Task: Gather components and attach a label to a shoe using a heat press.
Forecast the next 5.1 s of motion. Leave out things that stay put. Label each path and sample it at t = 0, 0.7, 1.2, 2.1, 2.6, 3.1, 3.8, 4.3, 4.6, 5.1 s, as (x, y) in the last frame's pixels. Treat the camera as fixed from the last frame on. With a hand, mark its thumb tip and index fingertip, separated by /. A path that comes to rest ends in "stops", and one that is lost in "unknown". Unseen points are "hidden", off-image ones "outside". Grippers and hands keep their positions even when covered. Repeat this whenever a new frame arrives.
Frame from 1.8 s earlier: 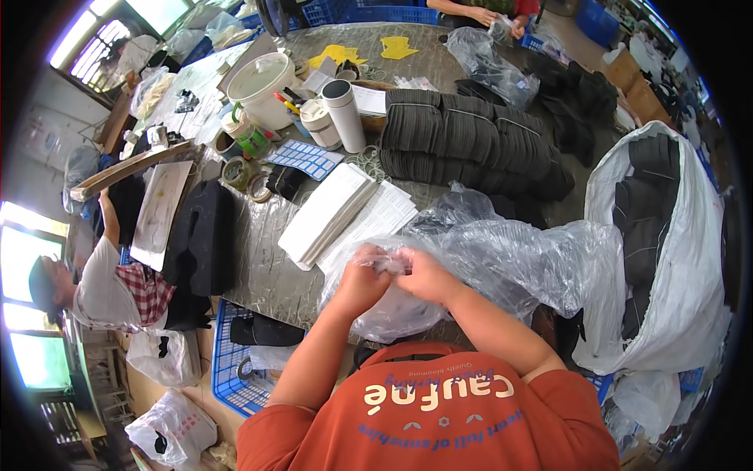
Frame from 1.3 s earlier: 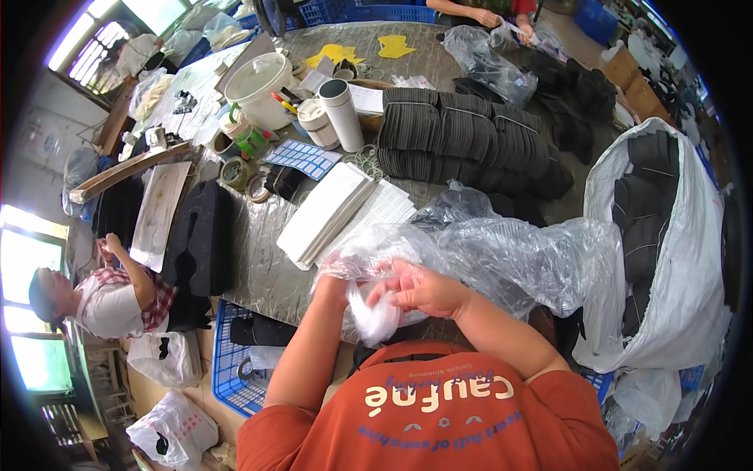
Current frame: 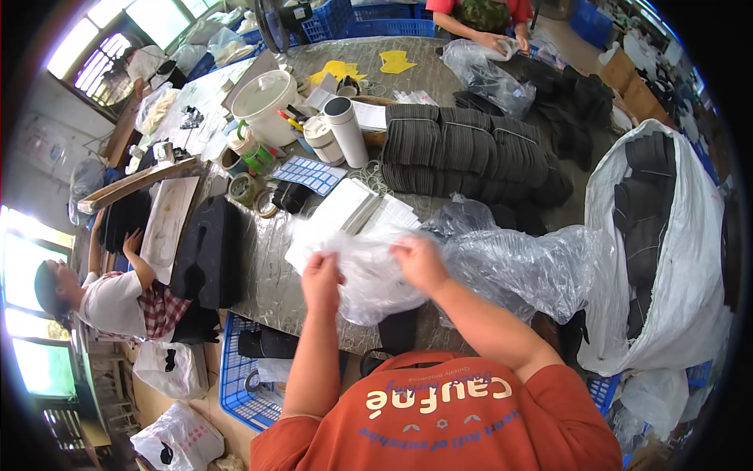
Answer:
clear plastic bag: (367, 273) (381, 284) (386, 287) (352, 286) (360, 280) (371, 272) (380, 273) (382, 306) (386, 268) (371, 243)
small white plastic bag: hidden hidden hidden hidden hidden hidden hidden (405, 272) (443, 200) (375, 275)
left hand: (336, 256)/(334, 254) (330, 277)/(338, 268) (321, 280)/(321, 267) (394, 279)/(391, 271) (383, 279)/(388, 268) (361, 267)/(365, 252) (385, 279)/(383, 265) (379, 282)/(376, 256) (384, 275)/(371, 236) (351, 267)/(356, 256)
right hand: (388, 254)/(390, 253) (419, 283)/(408, 264) (435, 252)/(438, 250) (417, 250)/(412, 262) (385, 332)/(377, 329) (395, 271)/(389, 264) (400, 285)/(394, 272) (430, 252)/(424, 243) (473, 215)/(471, 200) (402, 283)/(396, 272)

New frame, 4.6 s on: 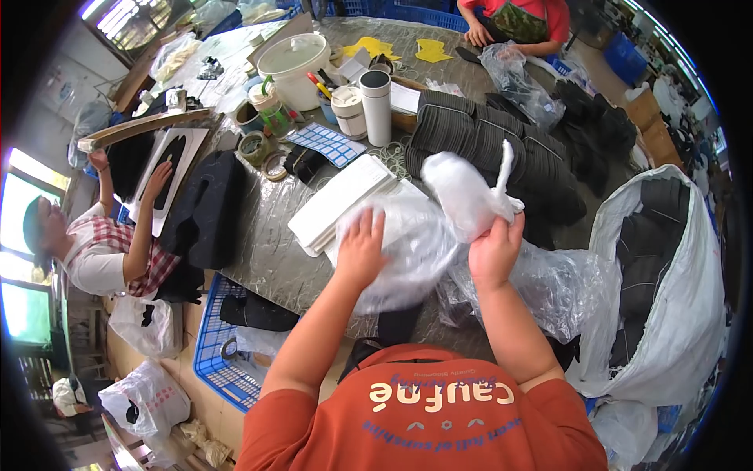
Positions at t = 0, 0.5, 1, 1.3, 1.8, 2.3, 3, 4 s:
clear plastic bag: (398, 253) (393, 223) stops
small white plastic bag: (466, 195) (380, 259) (385, 264) (387, 269) (388, 274) (389, 261) (381, 257) (388, 249)
left hand: (387, 261)/(381, 218) (357, 247)/(363, 236) (374, 273)/(378, 262) (378, 275)/(381, 264) (382, 275)/(383, 268) (378, 267)/(374, 270) (343, 256)/(343, 252) (325, 236)/(312, 218)
right hand: (493, 216)/(493, 201) (405, 271)/(400, 259) (400, 267)/(399, 266) (402, 259)/(404, 259) (395, 273)/(398, 255) (395, 273)/(396, 249) (414, 259)/(419, 254) (433, 265)/(434, 255)

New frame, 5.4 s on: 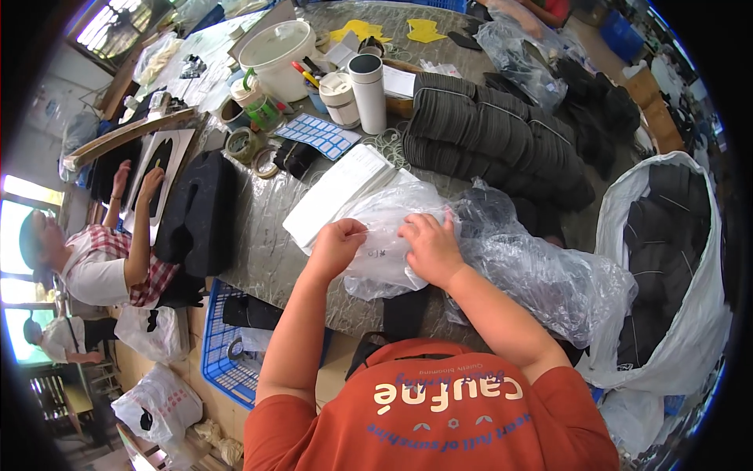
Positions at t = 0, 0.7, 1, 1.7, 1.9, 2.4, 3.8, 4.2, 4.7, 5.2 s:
left hand: (363, 239)/(364, 234) (391, 298)/(396, 287) (395, 320)/(407, 307) (368, 236)/(376, 235) (361, 222)/(366, 223) (360, 223)/(362, 226) (358, 269)/(375, 256) (361, 274)/(369, 262) (376, 274)/(375, 269) (361, 255)/(362, 252)
right hand: (410, 248)/(402, 232) (422, 288)/(425, 279) (420, 291)/(424, 280) (410, 264)/(410, 253) (411, 252)/(411, 248) (417, 248)/(416, 242) (404, 266)/(405, 254) (397, 260)/(397, 242) (394, 272)/(400, 263) (409, 248)/(412, 252)

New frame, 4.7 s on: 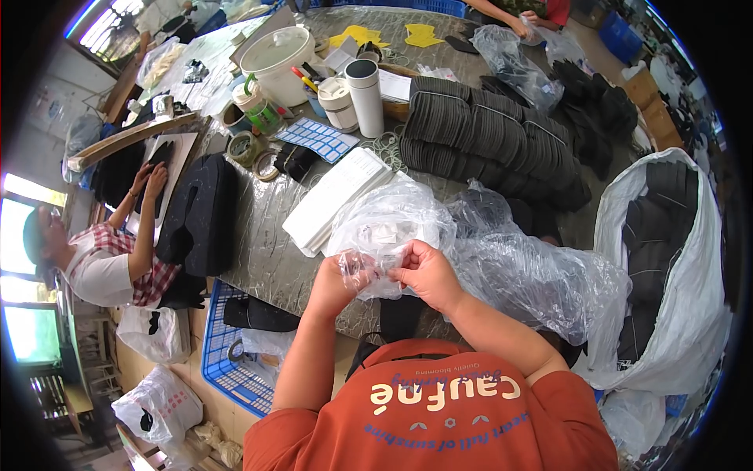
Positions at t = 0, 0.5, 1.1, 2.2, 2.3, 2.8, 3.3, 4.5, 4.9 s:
small printed label: hidden hidden (336, 249) (404, 289) (410, 294) (440, 295) (429, 275) (471, 277) (474, 318)
red and yellow handled scissors: (305, 79) (305, 79) (305, 79) (305, 79) (305, 79) (305, 79) (305, 79) (283, 173) (412, 274)
left hand: (371, 274)/(371, 270) (357, 256)/(359, 253) (334, 255)/(333, 251) (395, 294)/(394, 285) (399, 301)/(398, 293) (374, 277)/(376, 251) (323, 137)/(324, 138) (305, 194)/(303, 180) (443, 312)/(435, 297)
right hand: (389, 272)/(396, 264) (405, 249)/(408, 253) (410, 224)/(406, 213) (412, 296)/(410, 291) (419, 298)/(416, 295) (447, 294)/(446, 291) (436, 274)/(437, 265) (478, 277)/(481, 275) (482, 315)/(486, 310)

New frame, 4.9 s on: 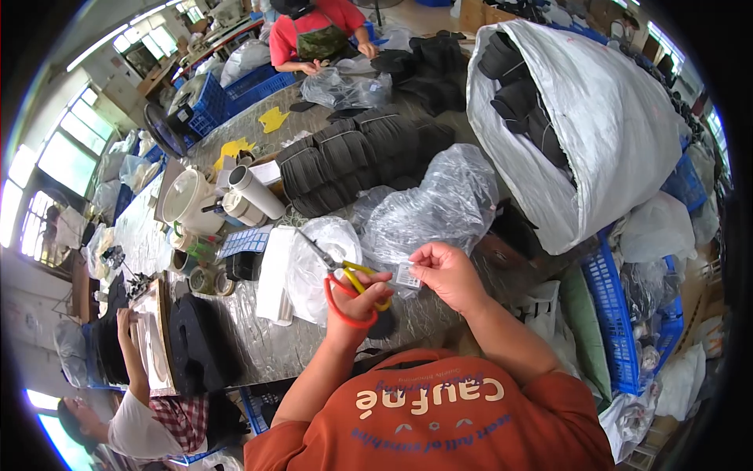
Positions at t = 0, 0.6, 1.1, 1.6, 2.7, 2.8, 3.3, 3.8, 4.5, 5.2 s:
small printed label: (407, 276) (426, 276) (427, 259) (410, 273) (436, 234) (437, 233) (430, 244) (443, 232) (427, 310) (505, 287)
red and yellow handled scissors: (344, 280) (370, 274) (367, 287) (362, 275) (392, 291) (398, 290) (405, 286) (403, 284) (399, 308) (425, 312)
left hand: (380, 288)/(368, 283) (410, 282)/(398, 281) (404, 302)/(395, 292) (397, 283)/(389, 277) (402, 311)/(386, 295) (405, 317)/(390, 298) (408, 314)/(392, 293) (406, 313)/(391, 286) (395, 341)/(428, 319) (423, 346)/(437, 328)
right hand: (410, 269)/(410, 264) (432, 271)/(431, 272) (432, 256)/(432, 257) (416, 268)/(416, 271) (438, 240)/(442, 242) (439, 238)/(442, 240) (432, 246)/(431, 244) (444, 240)/(441, 237) (429, 305)/(440, 306) (510, 289)/(511, 285)

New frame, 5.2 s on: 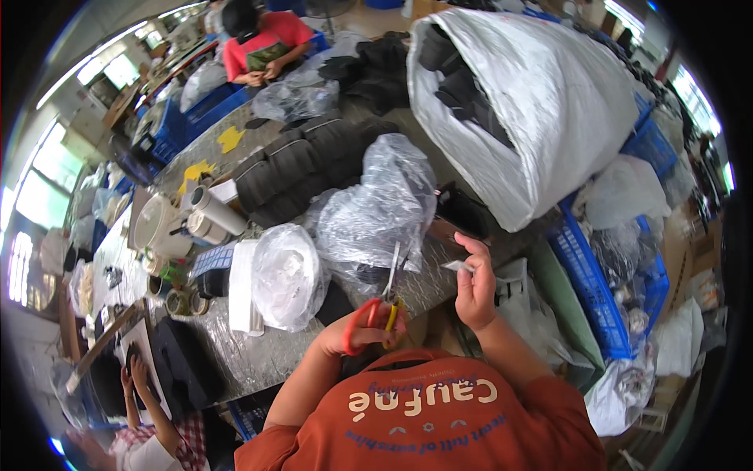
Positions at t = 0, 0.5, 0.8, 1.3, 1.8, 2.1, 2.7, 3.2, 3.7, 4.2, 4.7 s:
small printed label: (456, 266) (541, 306) (548, 316) (524, 293) (501, 251) (494, 263) (415, 274) stops
red and yellow handled scissors: (384, 304) (434, 285) (432, 278) (448, 285) (420, 275) (414, 279) (394, 291) (387, 300) (389, 301) (392, 302) (369, 322)
left hand: (385, 337)/(398, 317) (426, 294)/(431, 276) (423, 286)/(425, 269) (445, 298)/(440, 277) (410, 288)/(410, 271) (405, 293)/(406, 271) (387, 312)/(383, 291) (383, 315)/(377, 294) (384, 317)/(382, 298) (385, 317)/(385, 299) (381, 336)/(375, 329)
right hand: (461, 268)/(463, 263) (542, 310)/(539, 307) (550, 318)/(547, 315) (515, 286)/(505, 277) (506, 253)/(496, 252) (504, 263)/(494, 251) (415, 276)/(422, 264) (415, 274)/(420, 278) (450, 253)/(441, 258) (427, 269)/(426, 275) (445, 282)/(450, 275)

